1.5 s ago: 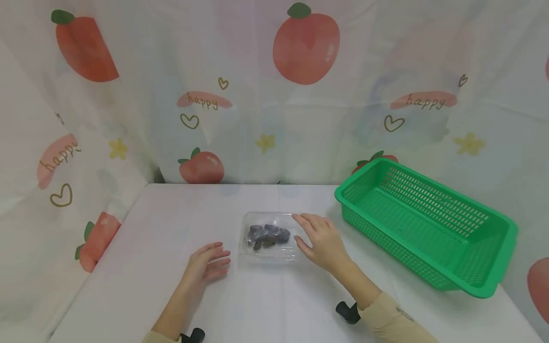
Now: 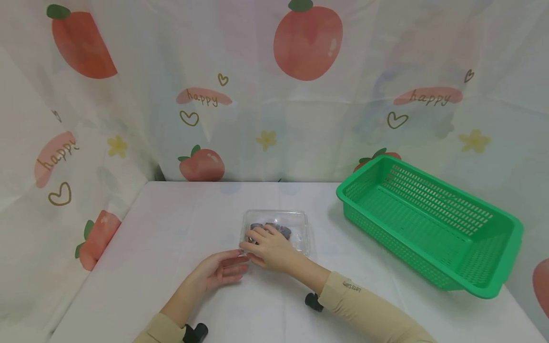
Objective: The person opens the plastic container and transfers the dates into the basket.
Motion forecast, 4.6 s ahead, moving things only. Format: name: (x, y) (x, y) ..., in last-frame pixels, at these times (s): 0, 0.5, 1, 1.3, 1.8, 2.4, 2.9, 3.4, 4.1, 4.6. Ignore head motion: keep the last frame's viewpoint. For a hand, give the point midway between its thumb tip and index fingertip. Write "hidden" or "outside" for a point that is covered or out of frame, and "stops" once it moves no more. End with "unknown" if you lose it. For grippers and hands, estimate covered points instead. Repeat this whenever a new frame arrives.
right hand: (254, 250) (254, 250) (254, 249) (254, 250) (255, 251) (257, 248) (259, 225) (274, 186) (283, 176) (285, 179)

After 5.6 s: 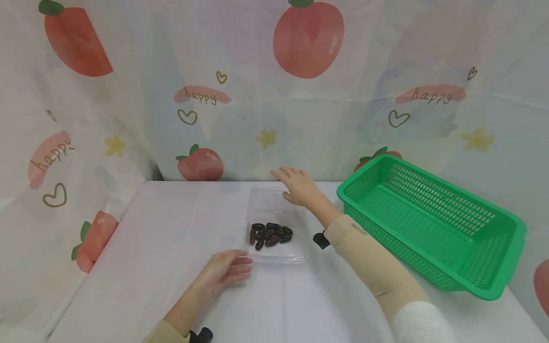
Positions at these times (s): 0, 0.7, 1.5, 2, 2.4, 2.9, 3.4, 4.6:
dark brown date: (285, 238) (285, 238) (285, 238) (285, 238) (285, 236) (288, 224) (316, 203) (367, 197)
left hand: (256, 251) (253, 238) stops
right hand: (287, 182) (295, 219) (298, 235) (297, 237) (296, 235) (300, 224) (329, 204) (377, 196)

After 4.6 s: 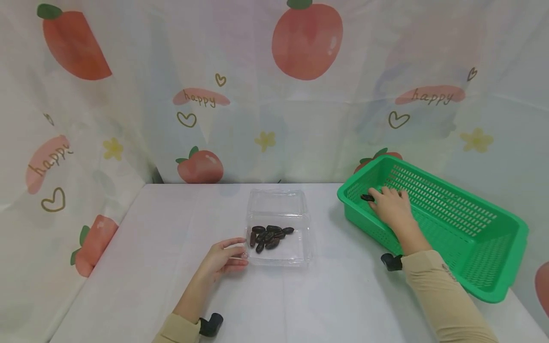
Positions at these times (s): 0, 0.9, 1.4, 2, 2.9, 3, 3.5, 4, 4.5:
dark brown date: (368, 198) (372, 213) stops
dark brown date: (273, 244) (273, 244) (273, 244) (273, 244) (273, 244) (273, 244) (272, 243) (273, 241) (285, 227)
right hand: (378, 198) (379, 201) (357, 191) (307, 217) (286, 237) (285, 238) (284, 242) (284, 241) (298, 226)

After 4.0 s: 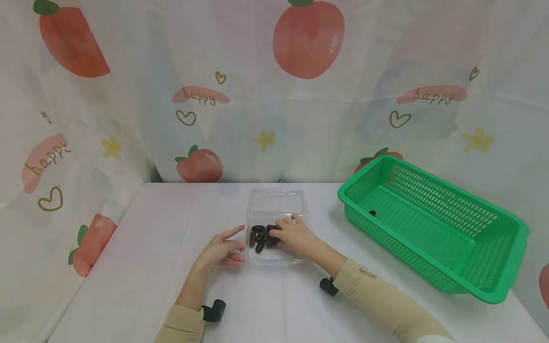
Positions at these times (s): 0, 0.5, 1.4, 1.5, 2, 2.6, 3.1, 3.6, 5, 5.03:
dark brown date: (273, 241) (285, 227) (352, 196) (358, 196) (383, 202) (396, 212) (397, 224) (386, 223) stops
right hand: (284, 241) (299, 226) (363, 198) (371, 198) (395, 205) (406, 215) (404, 218) (393, 207) (298, 230) (297, 230)

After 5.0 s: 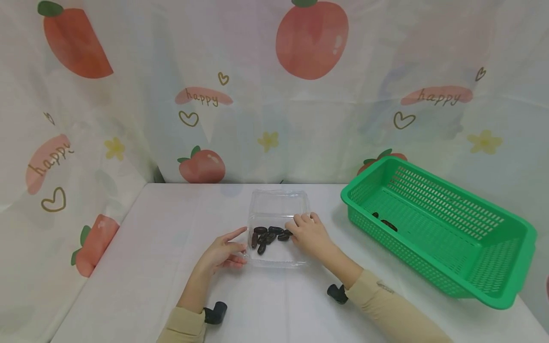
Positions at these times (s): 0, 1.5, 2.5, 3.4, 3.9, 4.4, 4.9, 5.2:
dark brown date: (283, 237) (284, 241) (291, 227) (369, 199) (401, 211) (411, 225) (409, 231) (414, 233)
right hand: (300, 232) (294, 238) (303, 227) (378, 202) (410, 213) (420, 225) (419, 231) (418, 222)

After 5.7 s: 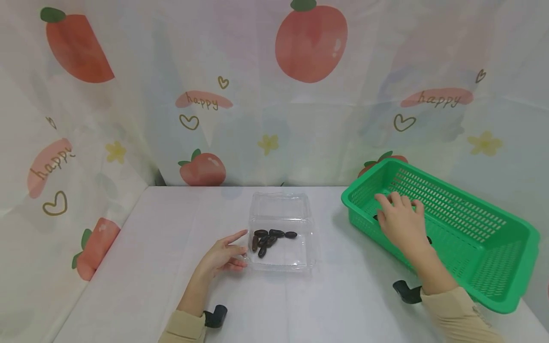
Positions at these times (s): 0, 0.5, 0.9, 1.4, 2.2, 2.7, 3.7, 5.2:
dark brown date: (291, 235) (291, 235) (291, 235) (291, 235) (290, 236) (290, 239) (298, 226) (382, 196)
right hand: (386, 205) (333, 213) (313, 223) (303, 235) (303, 235) (304, 238) (312, 227) (397, 200)

